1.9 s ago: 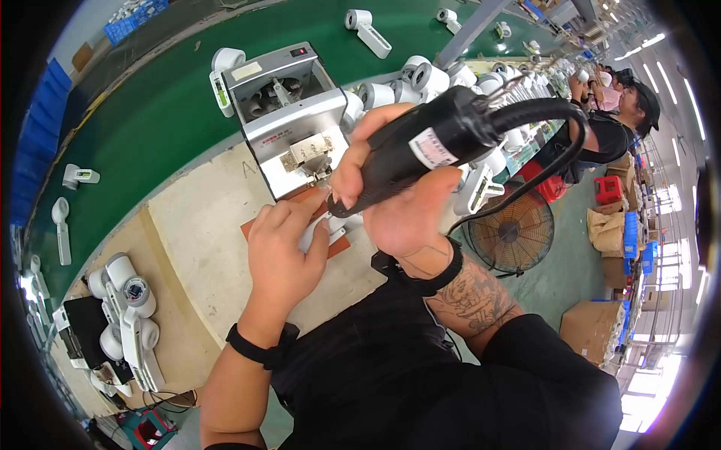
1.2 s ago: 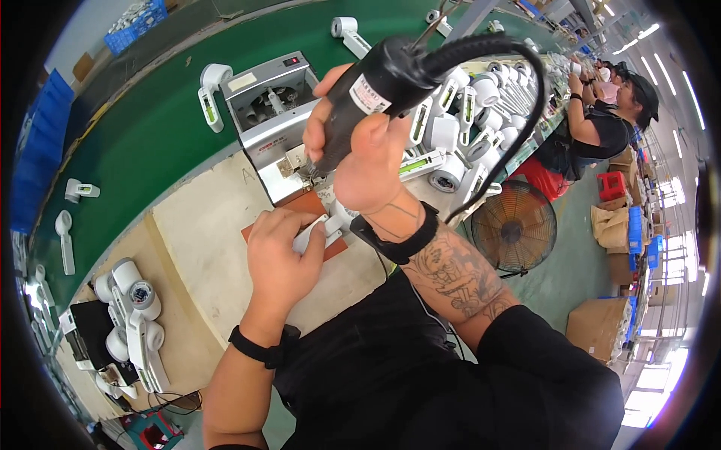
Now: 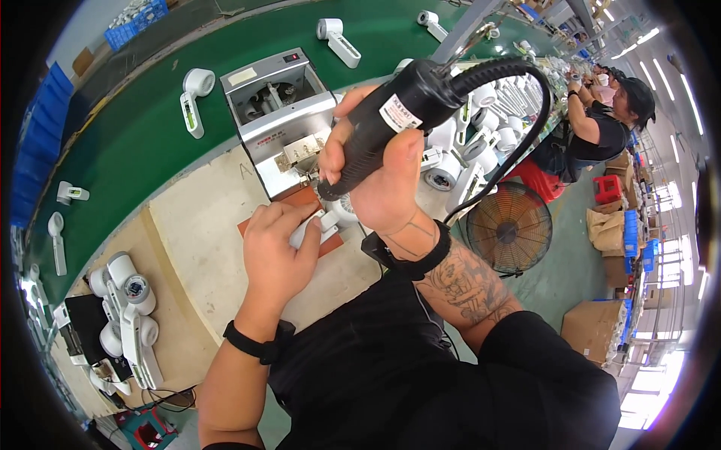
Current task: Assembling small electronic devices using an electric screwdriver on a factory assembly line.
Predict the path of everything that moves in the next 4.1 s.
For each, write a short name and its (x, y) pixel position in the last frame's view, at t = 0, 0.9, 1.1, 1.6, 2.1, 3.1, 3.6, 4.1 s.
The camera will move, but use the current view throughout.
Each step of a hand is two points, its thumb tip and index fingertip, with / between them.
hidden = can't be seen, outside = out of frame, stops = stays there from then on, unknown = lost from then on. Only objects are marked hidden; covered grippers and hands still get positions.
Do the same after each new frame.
black electric screwdriver: (389, 124) (409, 119) (401, 97) (375, 88) (366, 89) (371, 147) (386, 127) (355, 109)
right hand: (419, 142)/(341, 110) (462, 141)/(349, 100) (448, 78)/(353, 75) (390, 73)/(335, 75) (390, 96)/(323, 80) (388, 183)/(327, 145) (426, 155)/(331, 114) (378, 141)/(316, 102)

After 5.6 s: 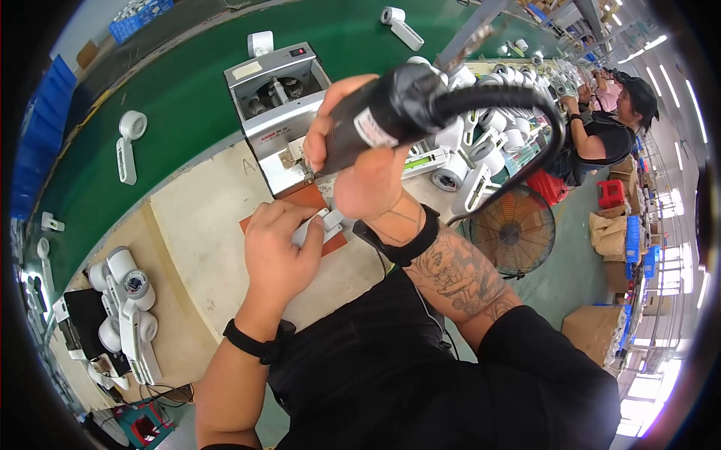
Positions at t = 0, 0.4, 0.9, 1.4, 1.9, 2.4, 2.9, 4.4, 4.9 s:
black electric screwdriver: (374, 121) (390, 125) (383, 143) (389, 117) (413, 138) (431, 170) (406, 211) (513, 165) (432, 82)
white handheld fan: (327, 222) (329, 222) (326, 223) (328, 222) (331, 221) (327, 222) (316, 233) (168, 215) (343, 220)
white handheld fan: (128, 144) (128, 144) (128, 144) (128, 144) (128, 144) (128, 144) (128, 144) (189, 176) (354, 213)
left hand: (318, 224)/(317, 220) (318, 226)/(315, 220) (318, 224)/(317, 220) (317, 225)/(315, 219) (317, 226)/(316, 221) (318, 225)/(317, 219) (326, 238)/(320, 222) (166, 233)/(157, 209) (324, 237)/(323, 218)
right hand: (389, 157)/(327, 99) (414, 171)/(341, 98) (393, 204)/(333, 119) (420, 163)/(343, 95) (460, 169)/(356, 117) (475, 208)/(367, 147) (392, 264)/(355, 187) (550, 202)/(471, 142) (476, 103)/(359, 73)

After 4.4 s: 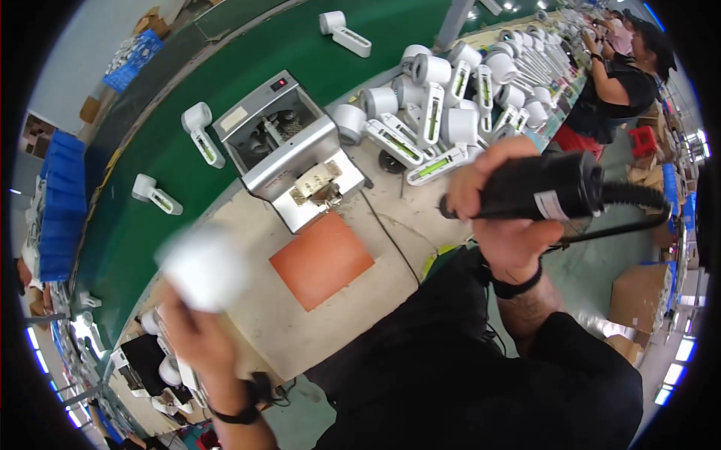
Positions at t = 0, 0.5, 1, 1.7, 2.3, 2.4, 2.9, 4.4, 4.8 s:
black electric screwdriver: (530, 189) (402, 143) (370, 166) (362, 167) (369, 182) (365, 184) (371, 217) (412, 230) (397, 251)
white handheld fan: (201, 276) (365, 261) (349, 267) (343, 261) (339, 265) (338, 266) (333, 266) (339, 266) (333, 270)
white handheld fan: (201, 276) (366, 258) (350, 265) (343, 260) (340, 264) (338, 265) (333, 266) (339, 266) (333, 269)
left hand: (203, 292)/(190, 272) (352, 266)/(348, 247) (349, 260)/(344, 244) (358, 260)/(343, 239) (360, 262)/(343, 240) (360, 261)/(343, 240) (360, 261)/(343, 239) (364, 264)/(343, 242) (360, 266)/(341, 246)
right hand: (569, 242)/(482, 158) (442, 208)/(329, 129) (386, 241)/(315, 148) (385, 225)/(320, 144) (383, 236)/(326, 165) (381, 238)/(324, 167) (379, 286)/(330, 198) (439, 293)/(361, 204) (416, 323)/(355, 222)

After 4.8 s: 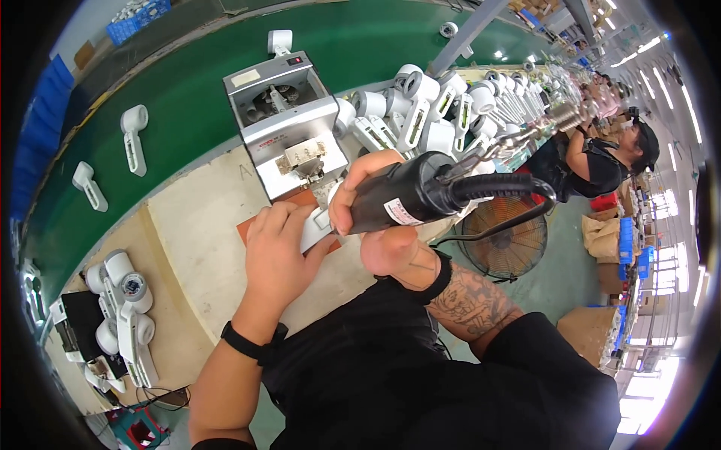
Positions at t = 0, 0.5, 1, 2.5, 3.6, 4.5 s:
black electric screwdriver: (397, 195) (507, 191) (499, 221) (461, 111) (378, 104) (390, 161)
white handheld fan: (319, 223) (172, 166) (171, 110) stops
white handheld fan: (134, 137) (134, 137) (117, 143) (336, 211) (330, 225) (329, 226)
white handheld fan: (319, 223) (172, 166) (171, 110) stops
left hand: (330, 242)/(316, 218) (194, 199)/(177, 173) (133, 146)/(118, 153) (326, 234)/(320, 211) (338, 239)/(325, 215) (339, 241)/(326, 217)
right hand: (419, 247)/(352, 177) (591, 229)/(502, 160) (546, 248)/(484, 204) (512, 123)/(393, 78) (401, 125)/(335, 93) (407, 198)/(345, 150)

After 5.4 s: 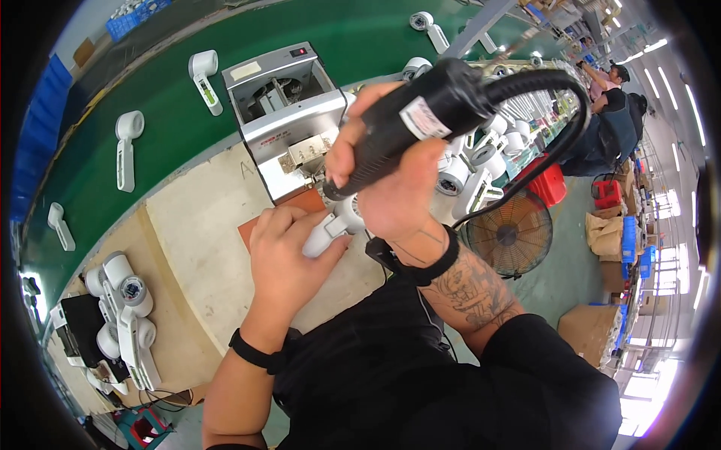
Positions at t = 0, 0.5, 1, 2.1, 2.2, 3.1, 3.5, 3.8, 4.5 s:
black electric screwdriver: (408, 126) (409, 162) (417, 134) (443, 186) (436, 190) (541, 201) (513, 220) (512, 227) (524, 111)
white handheld fan: (335, 225) (333, 229) (336, 223) (334, 233) (334, 232) (202, 217) (109, 132) (117, 139) (117, 139)
white handheld fan: (204, 79) (204, 79) (204, 79) (204, 79) (204, 79) (204, 79) (204, 79) (158, 63) (364, 232)
left hand: (341, 243)/(327, 217) (343, 243)/(328, 219) (342, 242)/(327, 219) (344, 249)/(329, 224) (344, 249)/(329, 224) (219, 239)/(192, 204) (129, 146)/(119, 137) (160, 112)/(149, 125) (353, 253)/(349, 227)
right hand: (452, 155)/(351, 109) (423, 207)/(354, 146) (461, 182)/(352, 111) (500, 231)/(385, 167) (490, 237)/(384, 168) (607, 249)/(530, 170) (547, 246)/(491, 200) (541, 258)/(484, 207) (588, 168)/(435, 64)

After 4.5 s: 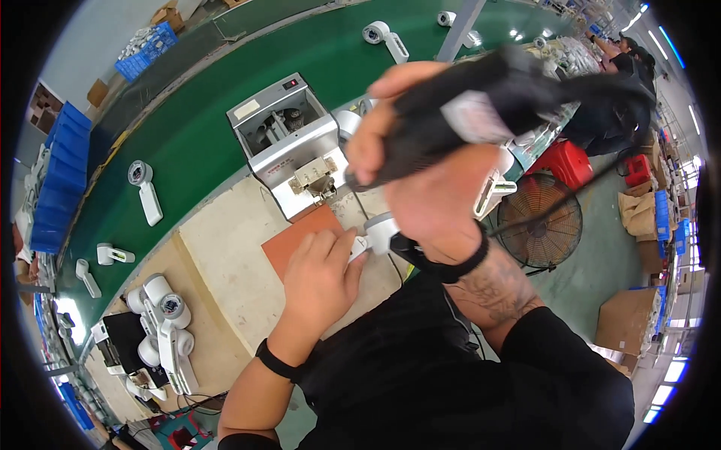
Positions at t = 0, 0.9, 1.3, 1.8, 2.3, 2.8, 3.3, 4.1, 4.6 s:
black electric screwdriver: (451, 116) (367, 119) (383, 138) (369, 171) (377, 136) (403, 146) (394, 145) (409, 195) (396, 188)
white handheld fan: (372, 240) (329, 228) (329, 231) (326, 234) (327, 232) (329, 231) (333, 235) (332, 237) (329, 255)
left hand: (361, 260)/(355, 237) (336, 237)/(328, 224) (333, 239)/(325, 224) (332, 239)/(325, 224) (337, 241)/(327, 229) (339, 243)/(328, 230) (346, 249)/(329, 230) (349, 253)/(331, 232) (340, 269)/(322, 252)
right hand: (515, 162)/(376, 88) (354, 147)/(315, 120) (361, 168)/(327, 144) (340, 225)/(319, 168) (349, 193)/(309, 134) (392, 208)/(333, 134) (370, 206)/(322, 148) (398, 260)/(347, 192) (433, 262)/(383, 194)

